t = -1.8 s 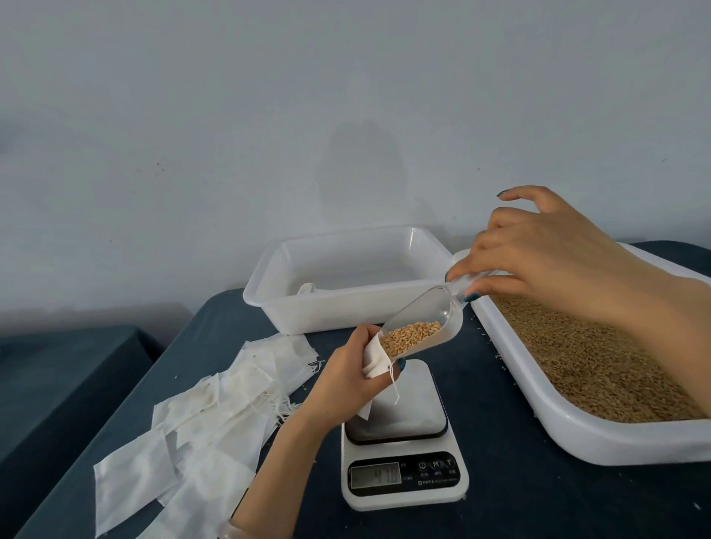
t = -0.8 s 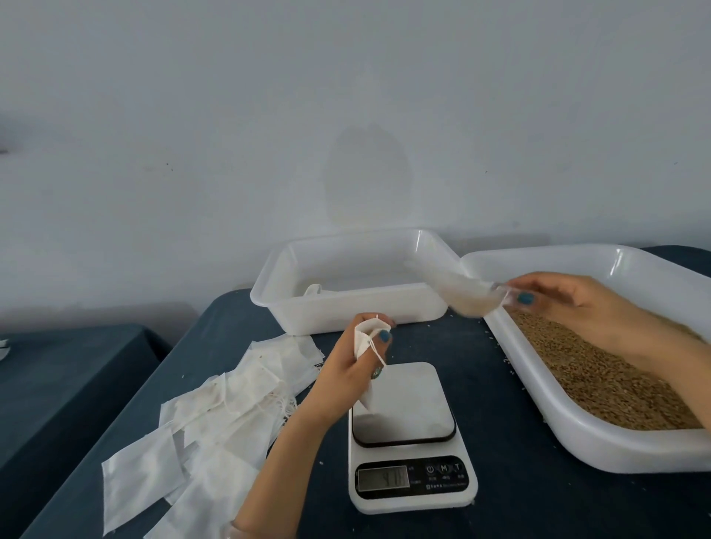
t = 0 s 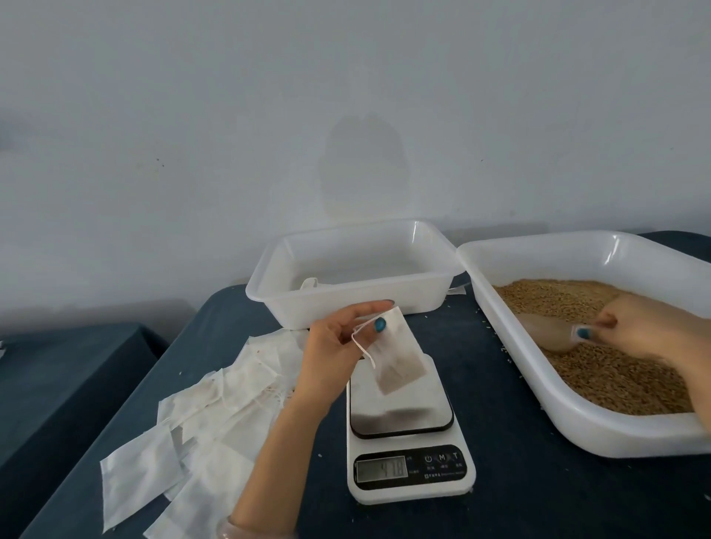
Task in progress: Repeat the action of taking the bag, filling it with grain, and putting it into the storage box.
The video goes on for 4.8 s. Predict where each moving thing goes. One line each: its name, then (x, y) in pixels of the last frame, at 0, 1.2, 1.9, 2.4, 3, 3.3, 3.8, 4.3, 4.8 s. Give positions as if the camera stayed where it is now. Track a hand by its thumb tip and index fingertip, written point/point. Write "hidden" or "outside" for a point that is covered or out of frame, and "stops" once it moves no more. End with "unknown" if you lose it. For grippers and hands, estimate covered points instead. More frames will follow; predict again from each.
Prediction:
small white drawstring bag: (391, 351) (385, 371) (387, 371) (374, 294) (356, 277) (350, 279) stops
small white drawstring bag: (250, 379) (250, 379) (250, 379) hidden hidden hidden hidden (244, 375) (249, 336)
left hand: (382, 322)/(389, 307) (335, 322)/(337, 318) (361, 332)/(366, 336) (363, 274)/(361, 270) (344, 277)/(340, 280) (312, 252)/(320, 266) (286, 380)/(252, 382) (245, 349)/(227, 371) (216, 322)/(232, 341)
right hand: (578, 333)/(593, 343) (454, 332)/(472, 364) (444, 349)/(452, 378) (441, 350)/(454, 382) (439, 353)/(453, 381) stops

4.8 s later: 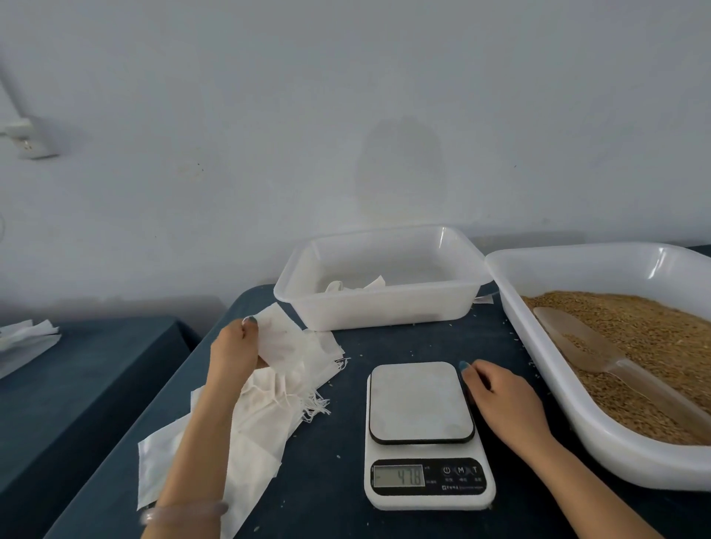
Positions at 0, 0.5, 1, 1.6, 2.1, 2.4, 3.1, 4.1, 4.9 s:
clear plastic scoop: (602, 355) (602, 355) (602, 355) (602, 355) (602, 355) (602, 355) (602, 355) (600, 355) (572, 316)
small white drawstring bag: (276, 336) (413, 329) (435, 339) (416, 332) (412, 344) (413, 347) (404, 364) stops
left hand: (246, 320)/(260, 339) (397, 343)/(402, 330) (398, 341)/(406, 339) (411, 339)/(406, 348) (396, 341)/(389, 347) (399, 338)/(395, 340) (429, 384)/(429, 335) (416, 370)/(401, 357) (419, 373)/(405, 358)
right hand: (461, 365)/(475, 396) (454, 346)/(435, 350) (460, 346)/(446, 347) (408, 333)/(421, 329) (416, 350)/(427, 336) (425, 370)/(412, 348) (414, 366)/(403, 357) (625, 361)/(626, 358) (594, 335)/(591, 315)

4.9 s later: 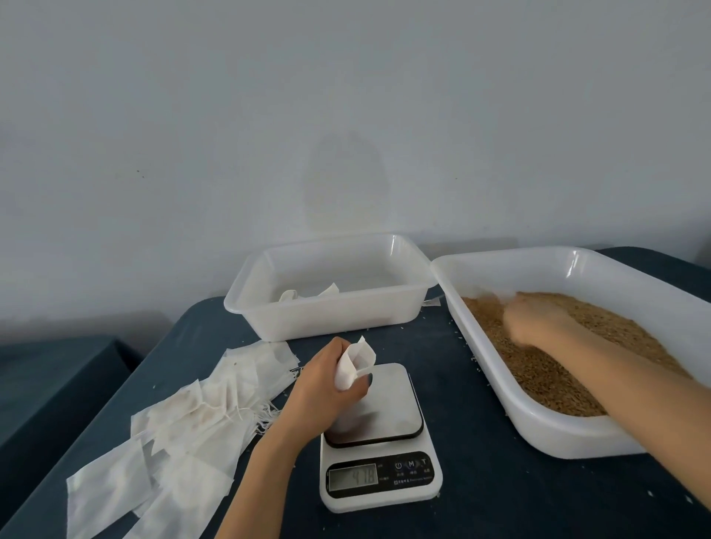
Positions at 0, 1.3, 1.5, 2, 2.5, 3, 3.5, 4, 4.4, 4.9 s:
clear plastic scoop: (505, 313) (414, 328) (416, 332) (404, 319) (400, 308) (430, 306) (510, 329) (513, 336) (515, 342) (515, 342)
small white drawstring bag: (354, 365) (333, 354) (339, 358) (350, 366) (346, 360) (337, 351) (372, 381) (364, 389) stops
left hand: (371, 375)/(358, 361) (339, 367)/(330, 356) (347, 371)/(334, 360) (367, 373)/(352, 353) (366, 367)/(353, 354) (348, 342)/(360, 355) (363, 351)/(364, 364) (330, 341)/(337, 351) (306, 341)/(315, 352) (309, 345)/(315, 357)
right hand: (524, 329)/(521, 312) (428, 324)/(421, 317) (432, 326)/(421, 316) (415, 297)/(405, 291) (413, 289)/(404, 281) (453, 304)/(442, 302) (514, 326)/(538, 340) (440, 294)/(437, 294) (417, 352)/(421, 367) (422, 358)/(431, 381)

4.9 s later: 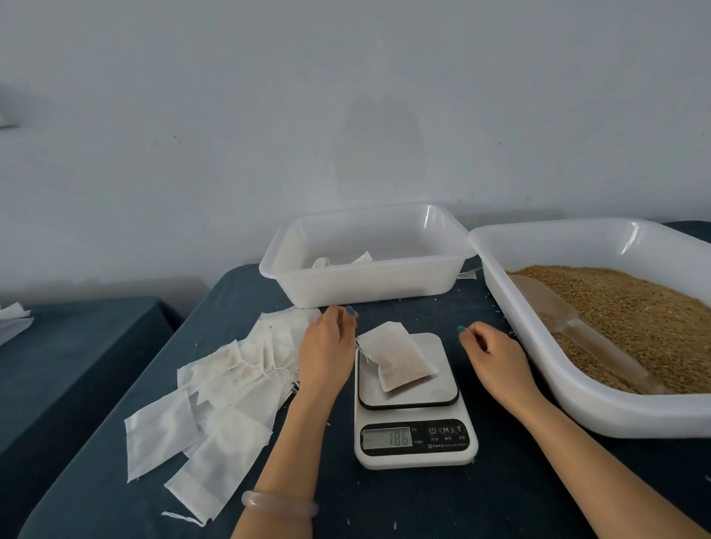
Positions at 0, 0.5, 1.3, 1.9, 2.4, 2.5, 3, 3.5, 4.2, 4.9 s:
small white drawstring bag: (397, 357) (397, 357) (393, 213) hidden hidden hidden hidden hidden hidden hidden
small white drawstring bag: (208, 367) (208, 367) (208, 367) (208, 367) (212, 367) (212, 367) (216, 367) (214, 345) (335, 319) (412, 312)
left hand: (343, 311)/(349, 324) (366, 317)/(362, 329) (374, 202)/(378, 208) (379, 253)/(368, 272) (243, 345)/(225, 350) (245, 348)/(212, 354) (197, 379)/(172, 372) (188, 341)/(192, 341) (306, 316)/(325, 309) (383, 319)/(403, 305)
right hand: (458, 329)/(467, 353) (457, 331)/(464, 353) (452, 333)/(463, 356) (452, 335)/(463, 356) (452, 336)/(461, 358) (452, 336)/(461, 358) (453, 337)/(463, 358) (452, 337)/(461, 358) (451, 335)/(461, 357) (443, 311)/(434, 328)

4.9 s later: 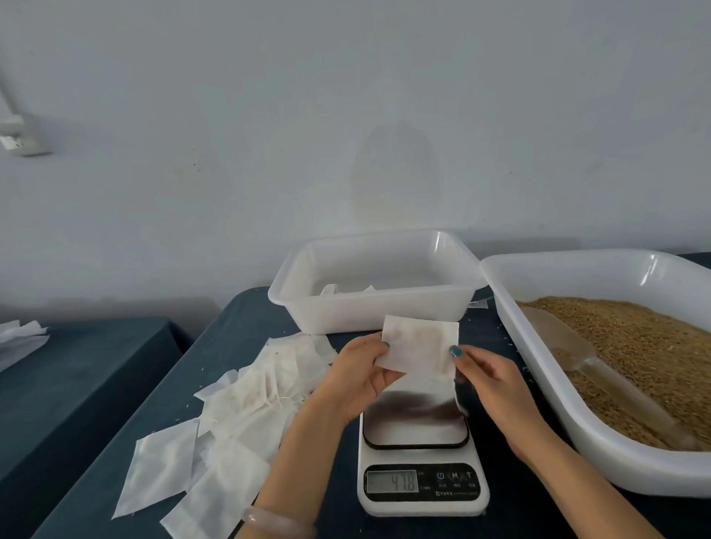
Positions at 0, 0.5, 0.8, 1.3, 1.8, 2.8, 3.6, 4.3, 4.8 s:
clear plastic scoop: (577, 355) (577, 355) (577, 355) (577, 355) (577, 355) hidden (565, 337) (548, 328) (543, 313)
small white drawstring bag: (420, 347) (408, 346) (403, 352) (400, 352) (392, 357) (397, 362) (397, 364) (391, 359) (390, 358)
left hand: (390, 350)/(411, 337) (436, 376)/(403, 297) (415, 370)/(408, 330) (406, 363)/(403, 340) (420, 377)/(407, 359) (417, 369)/(400, 353) (408, 375)/(395, 355) (399, 372)/(389, 357) (401, 368)/(393, 354)
right hand: (452, 345)/(443, 364) (411, 335)/(419, 351) (396, 342)/(422, 351) (404, 362)/(403, 341) (401, 373)/(398, 358) (495, 302)/(483, 287) (567, 338)/(582, 337) (568, 347)/(553, 337) (546, 313)/(548, 331)

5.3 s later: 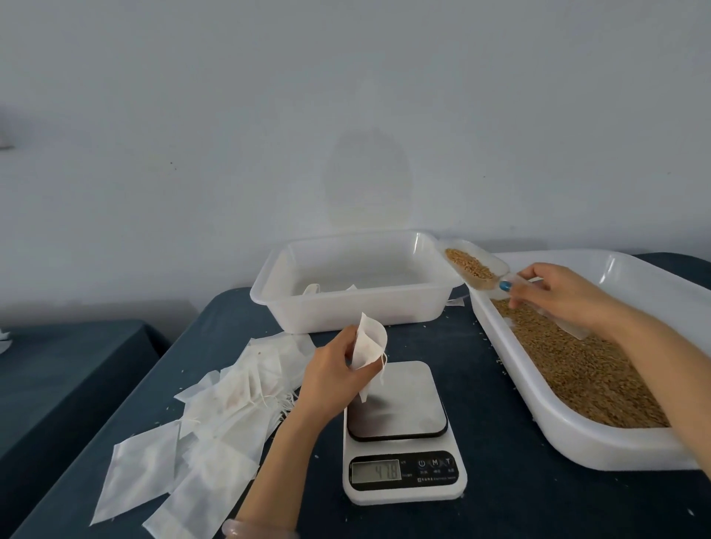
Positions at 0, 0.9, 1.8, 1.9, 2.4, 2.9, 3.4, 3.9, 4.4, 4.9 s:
clear plastic scoop: (491, 276) (434, 318) (420, 303) (421, 302) (424, 299) (440, 297) (503, 285) (543, 346) stops
small white drawstring bag: (369, 347) (365, 356) (367, 356) (369, 357) (365, 355) (353, 346) (350, 348) (390, 379) (378, 384) (378, 384)
left hand: (380, 359)/(369, 351) (376, 365)/(364, 356) (388, 360)/(377, 343) (390, 360)/(380, 344) (384, 353)/(375, 340) (366, 339)/(368, 347) (347, 325)/(370, 323) (368, 357)/(388, 341) (317, 320)/(333, 320) (324, 323)/(336, 339)
right hand: (502, 285)/(504, 289) (461, 302)/(442, 294) (435, 280)/(419, 271) (437, 280)/(421, 269) (446, 278)/(429, 269) (464, 292)/(450, 289) (526, 286)/(525, 290) (549, 348)/(566, 337) (438, 294)/(443, 297) (447, 350)/(446, 364)

